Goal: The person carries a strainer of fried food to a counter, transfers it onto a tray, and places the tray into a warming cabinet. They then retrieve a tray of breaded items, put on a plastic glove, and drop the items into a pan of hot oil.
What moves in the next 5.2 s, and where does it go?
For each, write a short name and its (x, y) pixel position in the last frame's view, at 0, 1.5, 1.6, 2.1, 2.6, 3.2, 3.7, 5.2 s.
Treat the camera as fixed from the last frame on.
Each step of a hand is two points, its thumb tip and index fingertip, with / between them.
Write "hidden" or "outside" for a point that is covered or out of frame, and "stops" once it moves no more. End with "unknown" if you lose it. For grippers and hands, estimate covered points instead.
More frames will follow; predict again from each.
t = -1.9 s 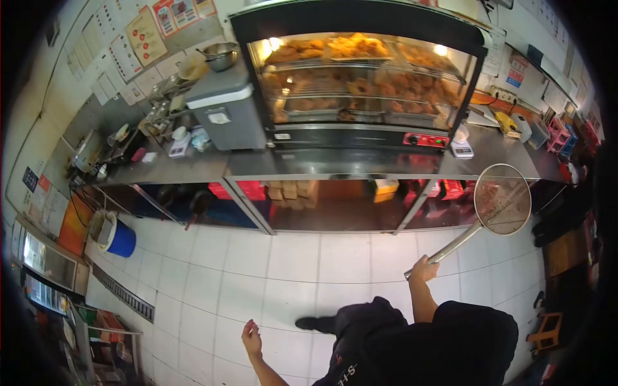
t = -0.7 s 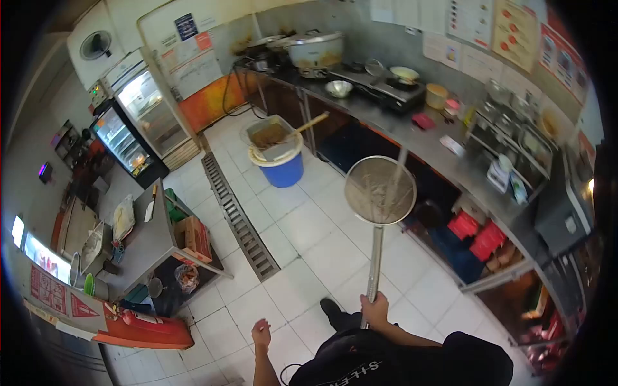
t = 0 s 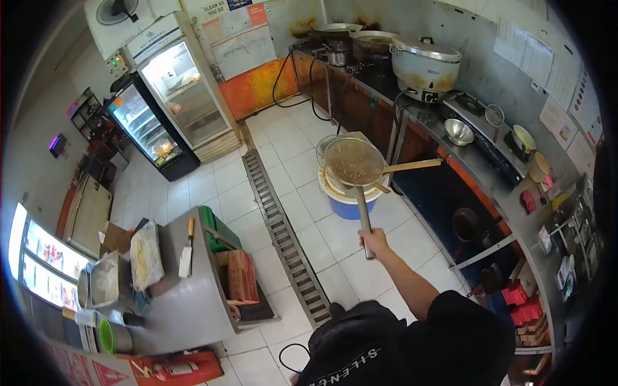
metal tray covered in plastic wrap: (146, 256) (146, 256) (146, 256) (145, 255) (139, 224) (198, 141) (235, 94) (307, 54)
left hand: (292, 350)/(294, 350) (185, 140)/(178, 139) (169, 167)/(166, 170) (151, 233)/(156, 237) (150, 197)/(149, 205) (188, 124)/(196, 126) (218, 86)/(224, 88) (288, 55)/(290, 57)
right hand: (360, 232)/(361, 237) (175, 128)/(176, 134) (166, 133)/(167, 137) (150, 161)/(151, 162) (147, 181)/(149, 182) (171, 156)/(177, 162) (219, 100)/(223, 105) (285, 57)/(285, 59)

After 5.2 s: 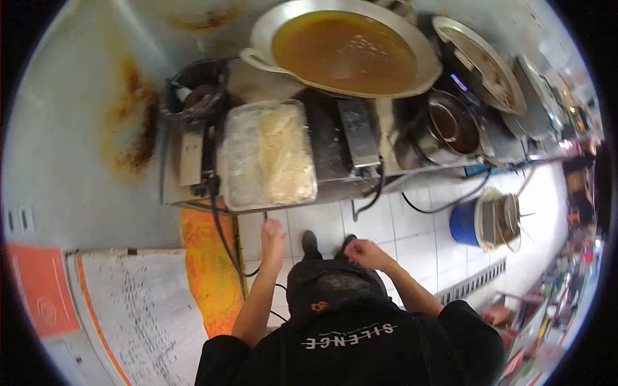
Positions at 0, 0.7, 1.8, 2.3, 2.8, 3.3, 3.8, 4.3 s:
left hand: (283, 227)/(279, 220) (334, 222)/(333, 219) (357, 217)/(354, 214) (374, 206)/(368, 204) (375, 206)/(380, 208) (384, 209)/(391, 213) (389, 210)/(387, 202) (401, 225)/(401, 219)
right hand: (348, 251)/(349, 254) (337, 254)/(335, 248) (361, 249)/(361, 246) (391, 222)/(389, 223) (413, 208)/(408, 206) (411, 222)/(382, 221) (412, 208)/(398, 183) (401, 192)/(405, 169)

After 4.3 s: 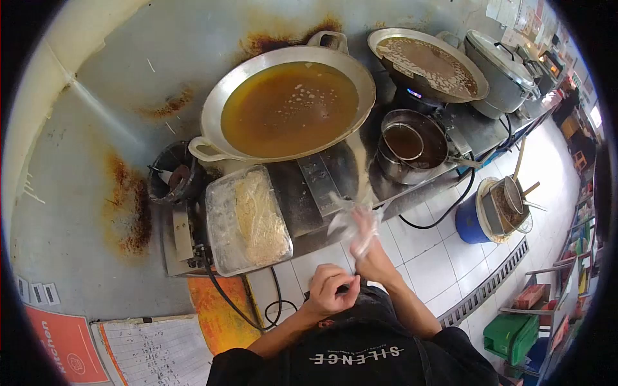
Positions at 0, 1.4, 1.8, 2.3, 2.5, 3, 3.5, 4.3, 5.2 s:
breaded fillet: hidden hidden hidden (232, 140) (248, 150) (240, 145) stops
left hand: (356, 273)/(349, 268) (214, 281)/(217, 275) (218, 276)/(220, 270) (237, 272)/(240, 267) (242, 274)/(244, 267) (247, 272)/(244, 269) (263, 278)/(262, 276) (262, 288)/(264, 282) (260, 265)/(244, 258)
right hand: (350, 240)/(353, 216) (267, 188)/(266, 184) (233, 199)/(230, 185) (251, 138)/(241, 118) (257, 143)/(246, 134) (226, 243)/(227, 226) (270, 224)/(274, 213) (337, 219)/(340, 219) (261, 229)/(258, 226)

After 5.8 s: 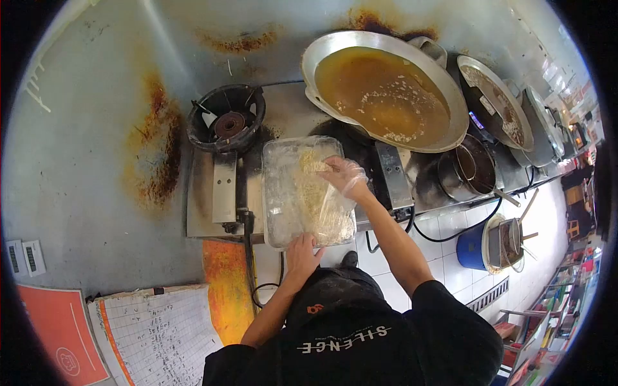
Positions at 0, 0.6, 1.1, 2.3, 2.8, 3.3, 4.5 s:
breaded fillet: (317, 174) (421, 113) (409, 126) hidden hidden hidden hidden
breaded fillet: hidden hidden hidden (311, 205) (393, 127) (369, 129) hidden
left hand: (322, 249)/(312, 244) (325, 254)/(317, 252) (313, 211)/(295, 209) (290, 211)/(287, 208) (297, 219)/(288, 221) (292, 217)/(284, 216) (284, 217)/(282, 216)
right hand: (321, 175)/(326, 166) (434, 114)/(439, 108) (397, 169)/(400, 166) (315, 203)/(319, 192) (410, 129)/(416, 122) (374, 115)/(376, 109) (330, 189)/(338, 175)

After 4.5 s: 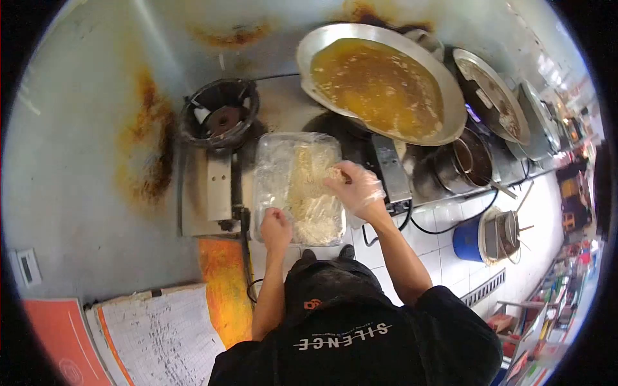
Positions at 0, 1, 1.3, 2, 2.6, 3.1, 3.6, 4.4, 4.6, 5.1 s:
metal tray covered in plastic wrap: (299, 188) (299, 188) (299, 188) (303, 189) (303, 193) (302, 196) (286, 198) (281, 199) (285, 195) (306, 194)
breaded fillet: hidden hidden hidden hidden (335, 180) (341, 84) hidden hidden hidden hidden
breaded fillet: hidden hidden hidden hidden hidden hidden hidden (310, 220) (315, 215) (310, 131)
left hand: (281, 213)/(279, 212) (306, 225)/(296, 217) (311, 229)/(300, 220) (305, 239)/(309, 237) (308, 245)/(312, 245) (293, 240)/(295, 241) (290, 238)/(284, 240) (284, 239)/(278, 243) stops
right hand: (329, 184)/(337, 169) (442, 150)/(442, 147) (306, 189)/(304, 183) (305, 169)/(304, 165) (348, 185)/(349, 166) (353, 75)/(349, 62) (300, 184)/(300, 180) (307, 218)/(311, 210) (310, 204)/(316, 196) (323, 120)/(335, 112)

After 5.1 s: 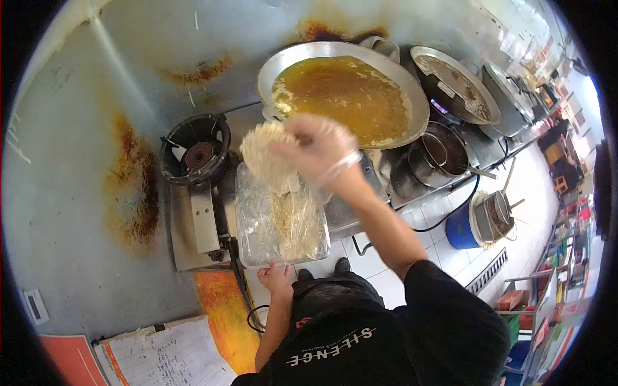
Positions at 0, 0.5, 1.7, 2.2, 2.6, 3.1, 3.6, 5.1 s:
metal tray covered in plastic wrap: (282, 214) (280, 208) (273, 214) (274, 211) (282, 206) (281, 203) (261, 214) (264, 203)
breaded fillet: (269, 156) (348, 72) hidden hidden hidden hidden hidden hidden
breaded fillet: hidden hidden hidden (304, 202) (405, 94) hidden hidden hidden
right hand: (278, 145)/(289, 135) (344, 65)/(350, 58) (282, 194)/(282, 188) (306, 199)/(313, 197) (409, 90)/(414, 92) (412, 57)/(414, 55) (288, 208)/(284, 203) (335, 63)/(338, 58)

